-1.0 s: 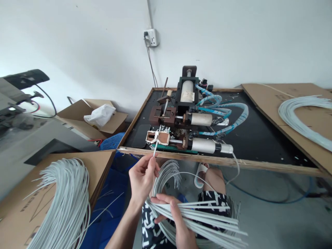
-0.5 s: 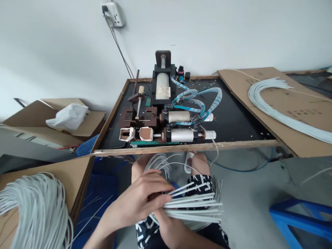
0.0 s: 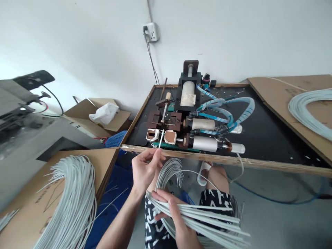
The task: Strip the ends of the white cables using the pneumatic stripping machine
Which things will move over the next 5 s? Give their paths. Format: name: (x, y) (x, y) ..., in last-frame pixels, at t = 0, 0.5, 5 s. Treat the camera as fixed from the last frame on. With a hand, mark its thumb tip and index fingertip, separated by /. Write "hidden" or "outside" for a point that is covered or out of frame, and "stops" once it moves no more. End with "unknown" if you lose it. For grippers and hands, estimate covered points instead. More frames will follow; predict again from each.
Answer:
bundle of white cables: (184, 215) (184, 212) (198, 189)
left hand: (162, 149)/(163, 155) (155, 147)/(159, 147) (159, 193)/(162, 193)
right hand: (169, 196)/(154, 189) (170, 192)/(155, 189) (188, 180)/(179, 193)

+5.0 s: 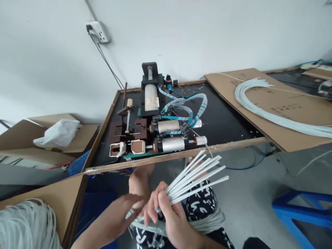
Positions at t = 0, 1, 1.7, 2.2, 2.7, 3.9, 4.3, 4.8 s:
bundle of white cables: (174, 194) (161, 206) (162, 215) (163, 221) hidden (166, 218) (171, 228) (170, 215)
white cable: hidden (131, 170) (128, 160) (124, 162) hidden (152, 167) (152, 167) (150, 171)
white cable: hidden (153, 169) (157, 178) (159, 183) (162, 183) (127, 160) (154, 175) hidden
left hand: (141, 210)/(145, 209) (132, 178)/(142, 182) (132, 162)/(136, 177) (127, 172)/(134, 170) (153, 197)/(158, 206) (130, 160)/(136, 162) (142, 185)/(149, 176) (150, 192)/(156, 202)
right hand: (161, 189)/(156, 206) (144, 202)/(136, 204) unknown

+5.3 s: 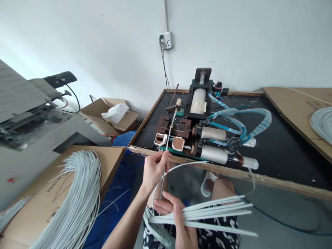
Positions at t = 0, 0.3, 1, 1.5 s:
bundle of white cables: (187, 216) (188, 214) (187, 224) (186, 213)
left hand: (168, 151)/(172, 159) (167, 151)/(171, 157) (167, 159)/(172, 164) (189, 204)/(185, 222)
right hand: (178, 202)/(162, 195) (178, 199)/(162, 193) (168, 208)/(150, 215) (165, 201)/(158, 202)

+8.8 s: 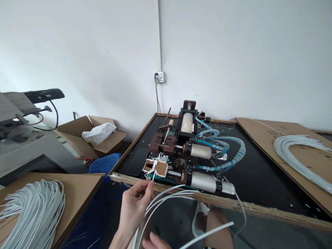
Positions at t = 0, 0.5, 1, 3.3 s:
left hand: (155, 182)/(155, 188) (166, 214)/(175, 204) (155, 191)/(156, 205) (159, 196)/(158, 216)

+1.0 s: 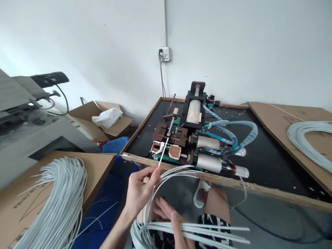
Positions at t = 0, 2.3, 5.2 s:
bundle of white cables: (166, 228) hidden (148, 231)
left hand: (161, 168)/(162, 180) (165, 173)/(164, 188) (159, 167)/(161, 172)

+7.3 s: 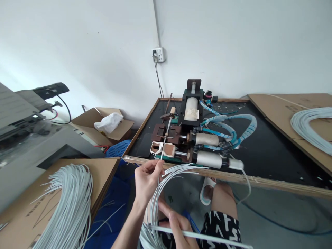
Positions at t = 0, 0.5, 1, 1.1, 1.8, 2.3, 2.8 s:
bundle of white cables: (150, 234) (152, 238) (154, 247) (155, 245) (149, 234) (150, 235) (152, 235)
white cable: hidden hidden (190, 193) (180, 176) (161, 154) (166, 165) hidden
white cable: hidden hidden (192, 193) (218, 221) (221, 240) (213, 210) (171, 168)
left hand: (165, 161)/(164, 170) (161, 172)/(165, 173) (191, 201)/(191, 218) (180, 183)/(182, 196) (164, 156)/(164, 169) (165, 174)/(169, 173) (171, 178)/(176, 188)
right hand: (172, 212)/(157, 202) (174, 212)/(163, 244) (172, 217)/(167, 208) (175, 214)/(166, 205) (179, 206)/(161, 203) (175, 207)/(156, 219) (160, 218)/(152, 208)

